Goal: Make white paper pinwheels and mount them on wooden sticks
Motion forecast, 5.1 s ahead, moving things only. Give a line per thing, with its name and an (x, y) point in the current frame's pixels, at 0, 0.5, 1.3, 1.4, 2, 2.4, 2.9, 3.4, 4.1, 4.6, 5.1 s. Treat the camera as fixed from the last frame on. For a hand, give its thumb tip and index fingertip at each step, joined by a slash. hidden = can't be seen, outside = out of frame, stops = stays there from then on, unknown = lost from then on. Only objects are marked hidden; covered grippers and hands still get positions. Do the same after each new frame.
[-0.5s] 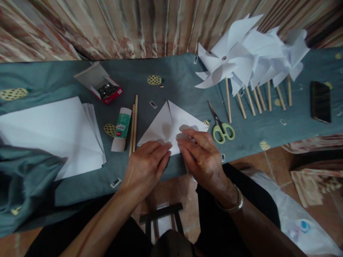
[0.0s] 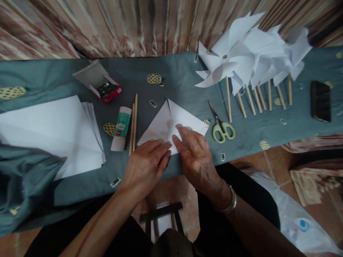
left hand: (168, 151)/(173, 147) (170, 155)/(173, 147) (167, 153)/(172, 146) (165, 150)/(171, 145) (180, 166)/(182, 160) (176, 163)/(178, 163) (171, 163)/(173, 164) (171, 167)/(175, 164) (173, 166)/(177, 163) (170, 162)/(175, 158) (170, 161)/(175, 156)
right hand: (180, 151)/(170, 138) (181, 149)/(171, 138) (200, 131)/(198, 114) (200, 133)/(199, 118) (198, 144)/(195, 131) (208, 144)/(193, 134) (199, 152)/(188, 143) (189, 155)/(182, 153) (182, 148)/(180, 148) stops

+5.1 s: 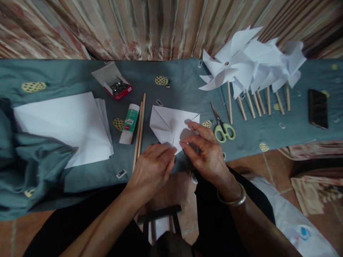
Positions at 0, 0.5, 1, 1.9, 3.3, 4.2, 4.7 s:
white paper pinwheel sheet: (174, 130) (174, 129) (173, 129) (173, 128) (183, 129) (182, 134) (178, 133)
left hand: (174, 156)/(178, 151) (174, 154)/(178, 151) (173, 154)/(177, 152) (173, 154)/(175, 152) (171, 150)/(177, 142) (174, 155)/(181, 148) (180, 165)/(182, 159)
right hand: (184, 144)/(182, 144) (186, 144)/(175, 136) (183, 147)/(172, 137) (181, 145)/(172, 137) (204, 121)/(199, 116) (208, 154)/(200, 147) (205, 156)/(195, 143)

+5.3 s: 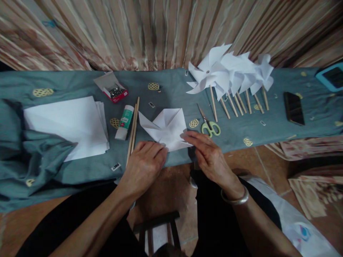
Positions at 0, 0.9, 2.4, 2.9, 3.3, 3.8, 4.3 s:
right hand: (198, 149)/(183, 138) (183, 144)/(182, 145) (169, 137)/(167, 139) (169, 138)/(167, 139) (169, 137)/(168, 139) (168, 137)/(169, 138) (169, 137)/(164, 137)

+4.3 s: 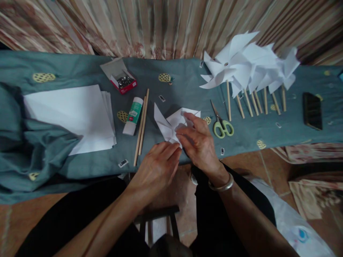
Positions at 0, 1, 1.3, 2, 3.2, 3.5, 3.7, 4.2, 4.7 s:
white paper pinwheel sheet: (174, 129) (174, 128) (174, 128) (176, 129) (188, 120) (189, 121) (193, 122) (189, 128) (189, 129)
left hand: (177, 160)/(182, 153) (177, 160)/(181, 154) (176, 159)/(181, 155) (176, 157)/(181, 153) (169, 138)/(175, 133) (187, 156)/(188, 146) (187, 157)/(190, 146) (188, 155)/(192, 147) (189, 152)/(188, 150)
right hand: (181, 135)/(174, 134) (180, 142)/(171, 134) (180, 146)/(171, 134) (182, 145)/(170, 134) (216, 126)/(217, 114) (217, 131)/(219, 123) (224, 131)/(226, 123) (208, 143)/(210, 135) (218, 145)/(204, 134)

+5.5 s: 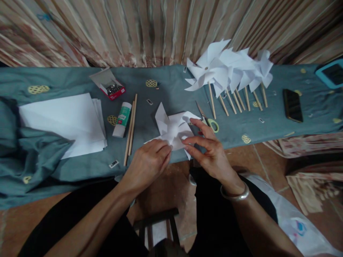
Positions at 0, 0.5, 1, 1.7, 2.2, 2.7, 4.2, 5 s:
white paper pinwheel sheet: (173, 131) (173, 129) (174, 128) (173, 127) (173, 126) (172, 126) (171, 127) (168, 137)
left hand: (169, 152)/(171, 152) (170, 152)/(175, 146) (171, 150)/(177, 144) (170, 146)/(174, 143) (170, 144)/(174, 143) (169, 144)/(174, 143) (154, 137)/(156, 131) (156, 132)/(164, 135)
right hand: (185, 146)/(182, 145) (180, 138)/(178, 139) (180, 137)/(177, 137) (180, 137)/(179, 137) (183, 137)/(177, 131) (182, 139)/(172, 129) (174, 142)/(169, 133) (179, 151)/(168, 140)

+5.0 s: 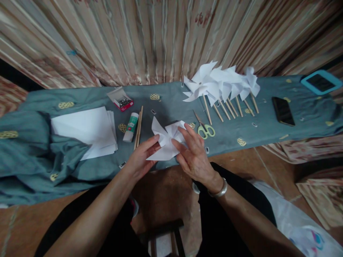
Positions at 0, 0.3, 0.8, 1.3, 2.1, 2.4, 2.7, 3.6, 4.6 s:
left hand: (160, 136)/(166, 139) (167, 143)/(167, 141) (170, 146)/(166, 139) (168, 147)/(164, 139) (169, 145)/(162, 137) (170, 145)/(163, 137) (172, 146)/(165, 136) (172, 146)/(165, 138) (175, 147)/(169, 139)
right hand: (180, 152)/(170, 142) (166, 166)/(167, 142) (170, 167)/(164, 145) (170, 165)/(162, 147) (169, 148)/(172, 129) (170, 146)/(173, 129) (170, 147)/(175, 130) (169, 148)/(173, 137) (170, 147)/(173, 140)

